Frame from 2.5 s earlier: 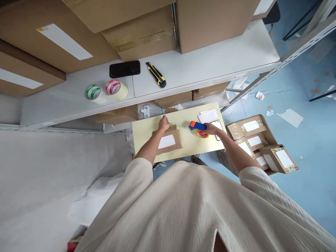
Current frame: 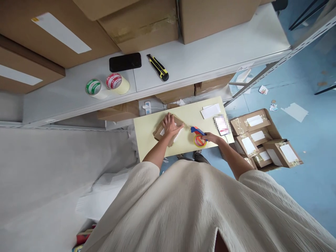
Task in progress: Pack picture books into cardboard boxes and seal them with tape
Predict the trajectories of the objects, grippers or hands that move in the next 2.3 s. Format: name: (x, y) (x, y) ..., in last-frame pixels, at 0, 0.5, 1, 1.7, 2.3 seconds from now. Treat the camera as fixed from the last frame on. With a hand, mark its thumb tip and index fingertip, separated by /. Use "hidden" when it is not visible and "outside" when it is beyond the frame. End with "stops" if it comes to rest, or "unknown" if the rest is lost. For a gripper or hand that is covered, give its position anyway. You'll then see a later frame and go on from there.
small cardboard box with white label: (168, 130) (172, 124) (173, 123) (170, 122) (176, 124)
left hand: (183, 125)/(174, 114) (179, 117)/(171, 110) (184, 133)/(185, 121) (181, 115)/(173, 107) (185, 123)/(181, 111)

